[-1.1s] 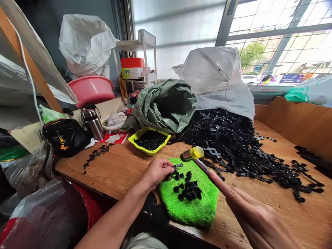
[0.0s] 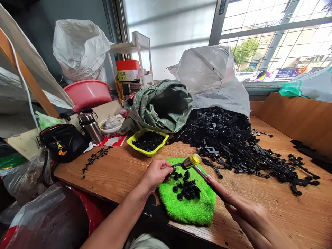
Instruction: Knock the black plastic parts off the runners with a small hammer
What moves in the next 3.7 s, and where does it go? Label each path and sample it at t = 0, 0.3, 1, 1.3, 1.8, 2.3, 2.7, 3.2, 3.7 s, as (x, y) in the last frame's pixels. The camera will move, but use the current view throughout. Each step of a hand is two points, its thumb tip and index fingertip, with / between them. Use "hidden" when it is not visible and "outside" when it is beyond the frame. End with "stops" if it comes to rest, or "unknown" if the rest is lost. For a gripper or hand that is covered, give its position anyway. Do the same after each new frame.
small hammer with yellow tip: (206, 178) (207, 177) (199, 177) (201, 176) (194, 179) (221, 177) (223, 178) (218, 181) hidden
black plastic runner with round parts: (174, 172) (174, 172) (175, 173) (173, 174) (175, 173) (174, 164) (178, 166) stops
left hand: (175, 170)/(173, 170) (174, 169)/(173, 169) (174, 171)/(174, 169) (173, 171)/(174, 170) (175, 172)/(174, 171) (180, 166)/(173, 162) (183, 168)/(177, 163) (180, 167)/(177, 163) (183, 167)/(174, 163)
right hand: (231, 202)/(211, 179) (232, 200)/(212, 178) (229, 199)/(206, 178) (232, 194)/(205, 174) (226, 196)/(199, 177) (242, 199)/(225, 177) (244, 201)/(228, 179) (239, 205)/(223, 183) unknown

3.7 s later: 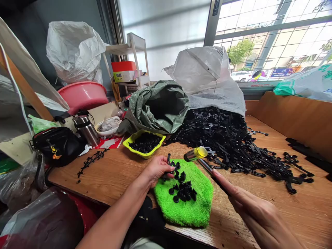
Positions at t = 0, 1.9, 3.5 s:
small hammer with yellow tip: hidden (201, 185) (223, 187)
black plastic runner with round parts: (173, 169) (164, 198) (163, 179)
left hand: (179, 169)/(169, 165) (165, 189)/(167, 195) (168, 181)/(168, 174)

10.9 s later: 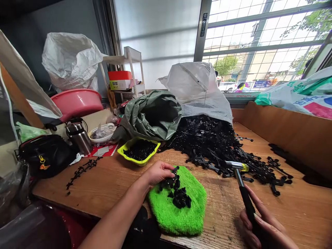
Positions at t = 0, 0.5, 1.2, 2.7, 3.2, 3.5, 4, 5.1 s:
small hammer with yellow tip: (242, 187) (218, 178) (204, 173) (211, 191) (194, 189) (195, 188) (196, 188) (194, 191)
left hand: (177, 178)/(179, 173) (175, 177)/(177, 173) (177, 177)/(177, 175) (174, 173)/(170, 165) stops
right hand: (254, 208)/(245, 187) (234, 205)/(221, 181) (222, 197)/(204, 178) (231, 214)/(216, 192) (223, 210)/(197, 189) (223, 208)/(200, 187) (220, 218)/(206, 188) (229, 216)/(201, 188)

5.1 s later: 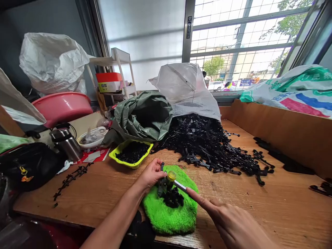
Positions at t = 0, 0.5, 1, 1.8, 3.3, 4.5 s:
small hammer with yellow tip: (186, 190) (193, 181) (186, 180) (194, 177) (195, 180) (191, 172)
black plastic runner with round parts: (162, 181) (161, 177) (154, 171) (155, 167) (161, 177) (165, 176)
left hand: (170, 175)/(162, 166) (166, 170)/(160, 164) (157, 163)/(155, 162) (156, 160)/(153, 159) (164, 172)/(168, 171) (164, 170)/(168, 170)
right hand: (219, 210)/(192, 186) (218, 202)/(196, 180) (211, 196)/(187, 179) (210, 190)/(196, 176) (210, 196)/(195, 178) (210, 188)/(192, 172)

